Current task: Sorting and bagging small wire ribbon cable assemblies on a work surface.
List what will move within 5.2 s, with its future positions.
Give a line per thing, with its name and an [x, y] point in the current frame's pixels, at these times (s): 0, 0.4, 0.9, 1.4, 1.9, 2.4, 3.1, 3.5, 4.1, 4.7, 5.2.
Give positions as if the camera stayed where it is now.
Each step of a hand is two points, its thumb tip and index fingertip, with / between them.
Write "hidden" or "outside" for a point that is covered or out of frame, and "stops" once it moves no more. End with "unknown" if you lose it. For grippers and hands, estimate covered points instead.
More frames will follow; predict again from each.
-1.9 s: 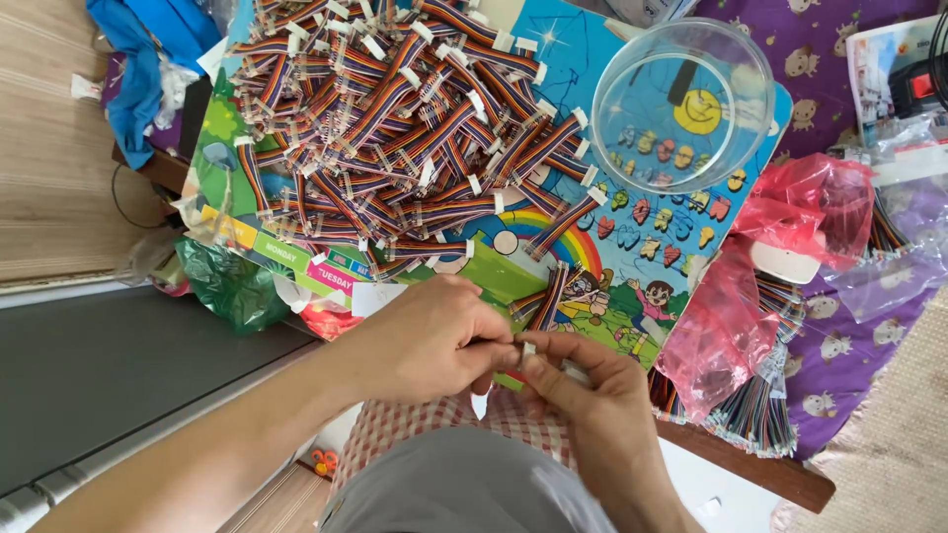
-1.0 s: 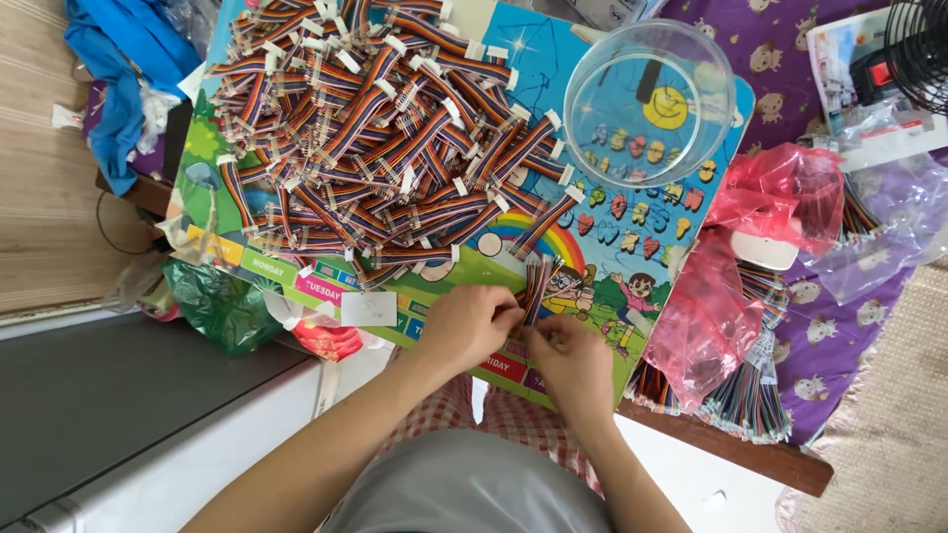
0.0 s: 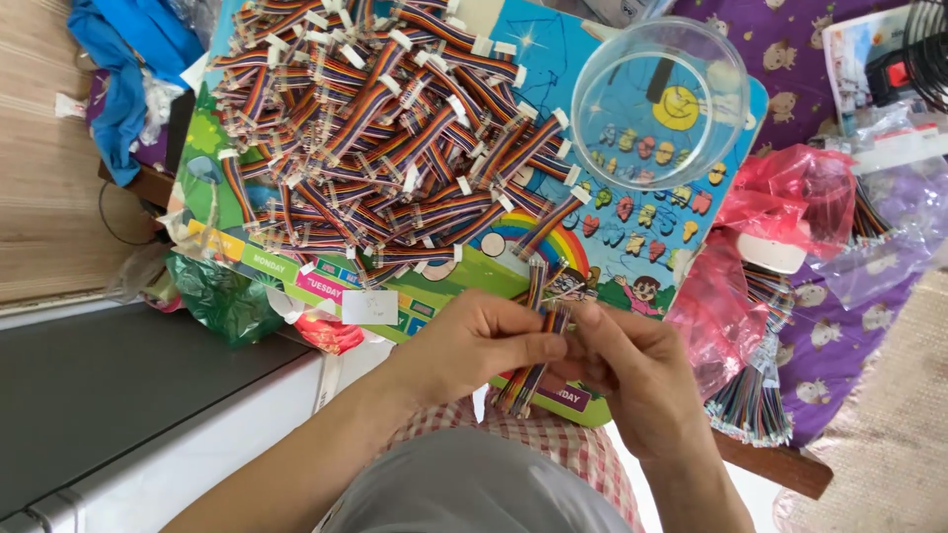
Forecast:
short multicolored ribbon cable: [533, 363] [516, 379] [540, 352] [548, 374] [547, 399] [548, 402] [546, 402] [553, 392] [550, 379] [543, 356] [537, 346]
left hand: [565, 344]/[501, 362] [566, 344]/[575, 353] [549, 361]/[548, 391] [555, 384]/[547, 412] [548, 403]/[531, 423] [546, 407]/[530, 424] [545, 400]/[534, 420] [553, 400]/[536, 409] [555, 392]/[524, 412] [542, 357]/[520, 387] [537, 346]/[499, 361]
right hand: [584, 309]/[581, 364] [575, 311]/[551, 315] [580, 357]/[564, 329] [579, 381]/[576, 345] [578, 396]/[565, 376] [579, 398]/[565, 371] [578, 398]/[566, 371] [575, 390]/[565, 368] [559, 388]/[553, 364] [555, 363]/[549, 346] [551, 357]/[547, 339]

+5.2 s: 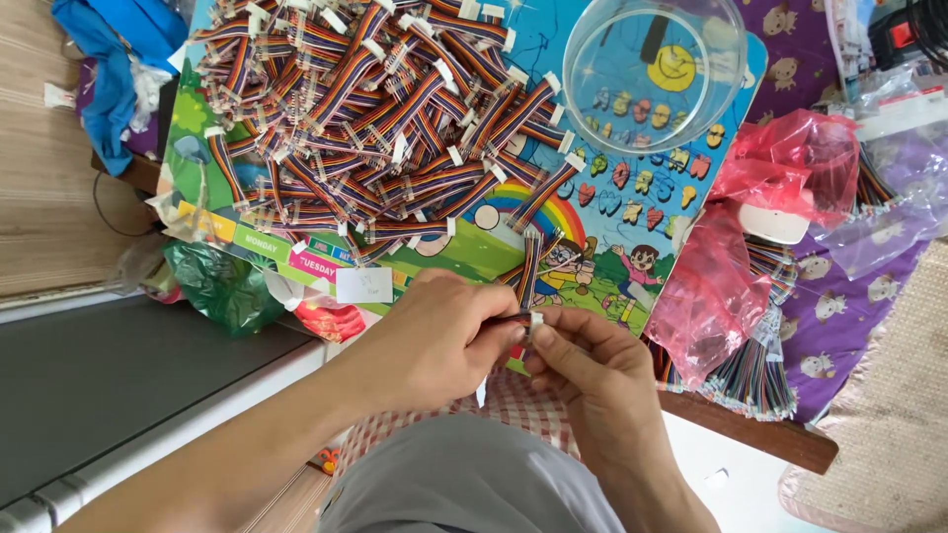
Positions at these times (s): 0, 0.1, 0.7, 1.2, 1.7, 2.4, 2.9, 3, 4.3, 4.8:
short multicolored ribbon cable: [515, 321] [515, 314] [450, 203] stops
short multicolored ribbon cable: [529, 269] [529, 269] [527, 273] [544, 278] [513, 316] [516, 343] [532, 369] stops
left hand: [522, 325]/[483, 342] [526, 321]/[503, 338] [540, 274]/[524, 275] [558, 322]/[573, 311] [543, 293]/[561, 298] [556, 322]/[563, 333] [541, 379]/[539, 402] [537, 376]/[532, 402] [539, 380]/[519, 403] [536, 379]/[514, 399]
right hand: [537, 336]/[534, 320] [543, 327]/[537, 308] [519, 321]/[543, 311] [526, 339]/[555, 371] [550, 371]/[524, 342] [610, 318]/[571, 270] [566, 365]/[554, 333] [561, 366]/[548, 331] [571, 379]/[556, 356] [567, 376]/[555, 353]

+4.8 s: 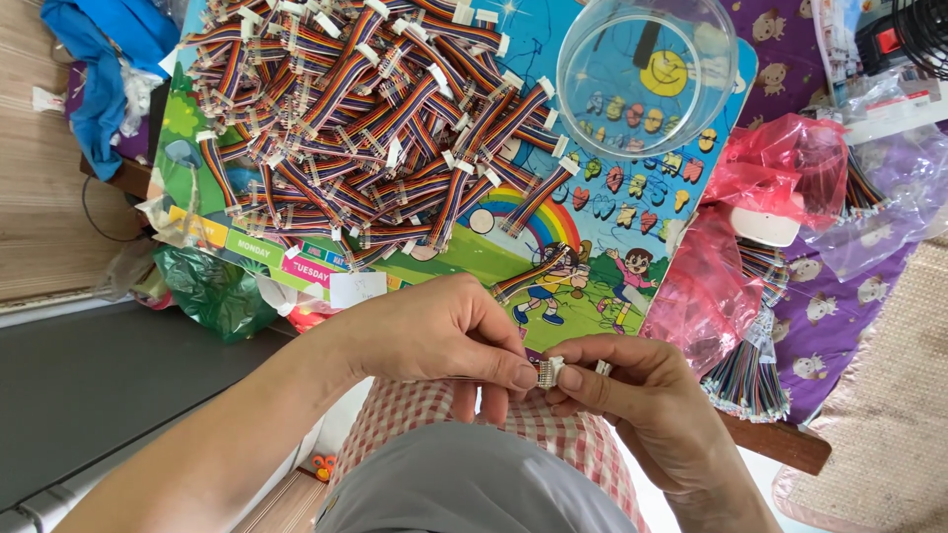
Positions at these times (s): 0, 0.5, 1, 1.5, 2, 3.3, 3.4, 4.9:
short multicolored ribbon cable: [532, 372] [529, 369] [526, 365] [534, 347] [520, 357] [535, 337] [537, 338] [491, 176]
left hand: [534, 381]/[511, 401] [536, 379]/[515, 396] [531, 381]/[507, 394] [541, 364]/[517, 389] [517, 363]/[491, 389] [516, 337]/[519, 342] [515, 341]/[522, 341] [559, 278]/[573, 286]
right hand: [564, 378]/[552, 355] [571, 382]/[559, 361] [551, 381]/[546, 367] [566, 357]/[557, 337] [549, 372]/[544, 348] [554, 344]/[545, 329] [553, 346]/[544, 331] [537, 347]/[517, 349]

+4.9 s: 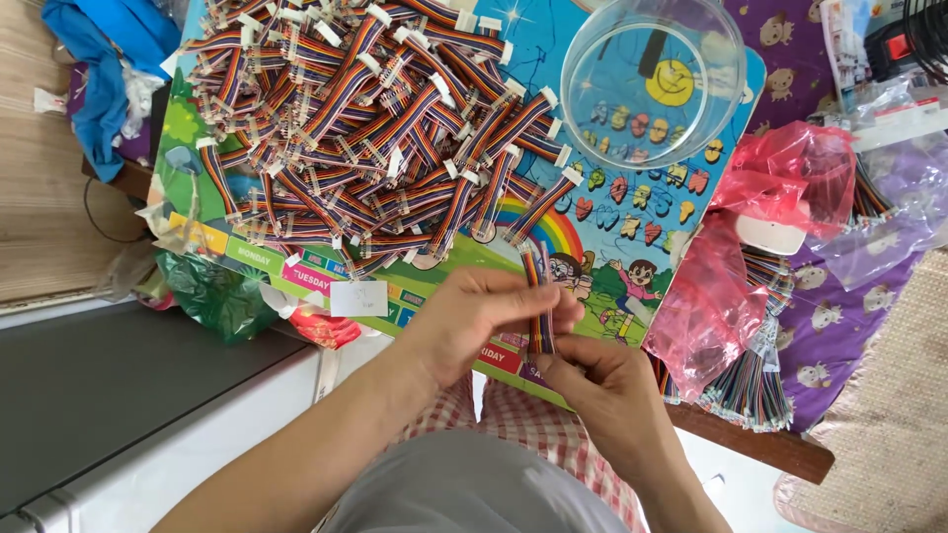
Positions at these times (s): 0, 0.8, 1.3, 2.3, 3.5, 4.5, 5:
short multicolored ribbon cable: [539, 301] [523, 386] [536, 329] [550, 395] [548, 383] stops
left hand: [560, 293]/[574, 300] [568, 362]/[586, 379] [547, 341]/[559, 354] [548, 407]/[529, 426] [551, 400]/[529, 416] stops
right hand: [538, 360]/[517, 361] [583, 322]/[577, 348] [598, 345]/[567, 290] [559, 385]/[541, 336] [576, 385]/[561, 361] [578, 390]/[563, 366] [583, 374]/[571, 362]

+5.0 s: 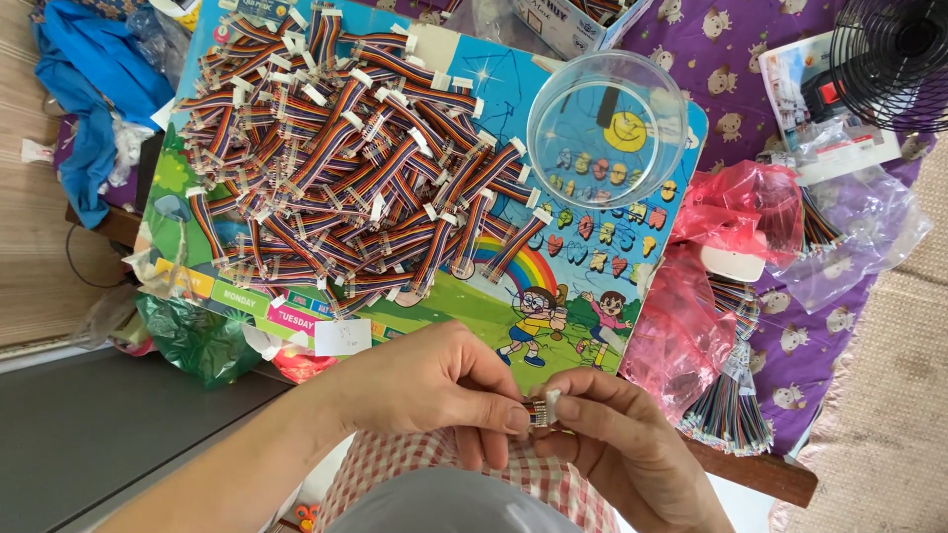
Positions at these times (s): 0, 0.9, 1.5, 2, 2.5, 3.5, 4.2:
left hand: [528, 426]/[510, 444] [541, 404]/[542, 427] [533, 415]/[527, 443] [530, 423]/[519, 446] [530, 427]/[511, 449] [525, 433]/[508, 449] [522, 408]/[496, 430]
right hand: [562, 405]/[551, 393] [565, 391]/[552, 391] [551, 421]/[541, 384] [562, 420]/[552, 397] [556, 424]/[547, 401] [549, 432]/[543, 409] [533, 415]/[528, 389]

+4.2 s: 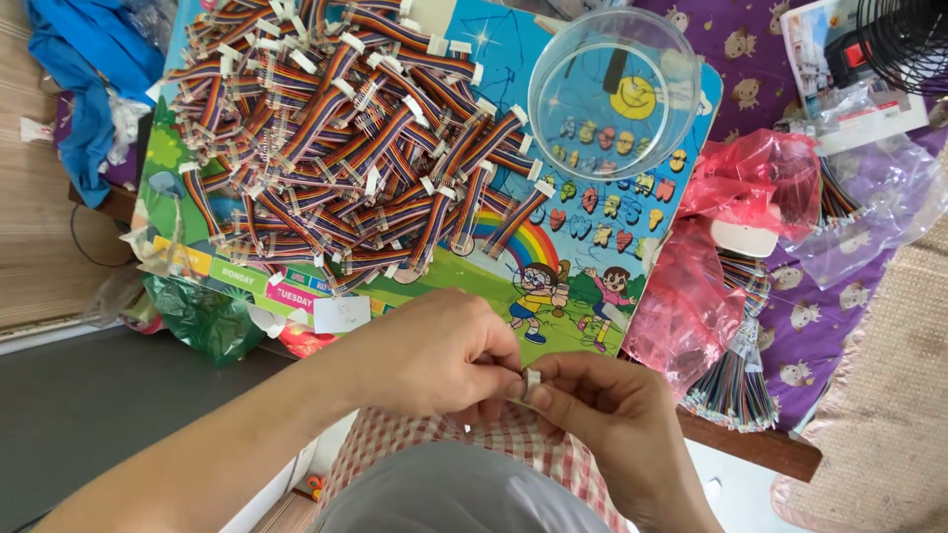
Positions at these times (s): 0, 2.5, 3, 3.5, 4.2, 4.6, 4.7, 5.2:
clear zip bag with pink contents: hidden [617, 108] [641, 71] [659, 156] [555, 233] [554, 215] [548, 214] [510, 226]
right hand: [533, 396]/[529, 370] [631, 117]/[649, 89] [688, 80]/[702, 71] [745, 183]/[759, 151] [735, 105]/[725, 100] [733, 67]/[718, 75] [667, 156]/[652, 154] [566, 264]/[565, 252]

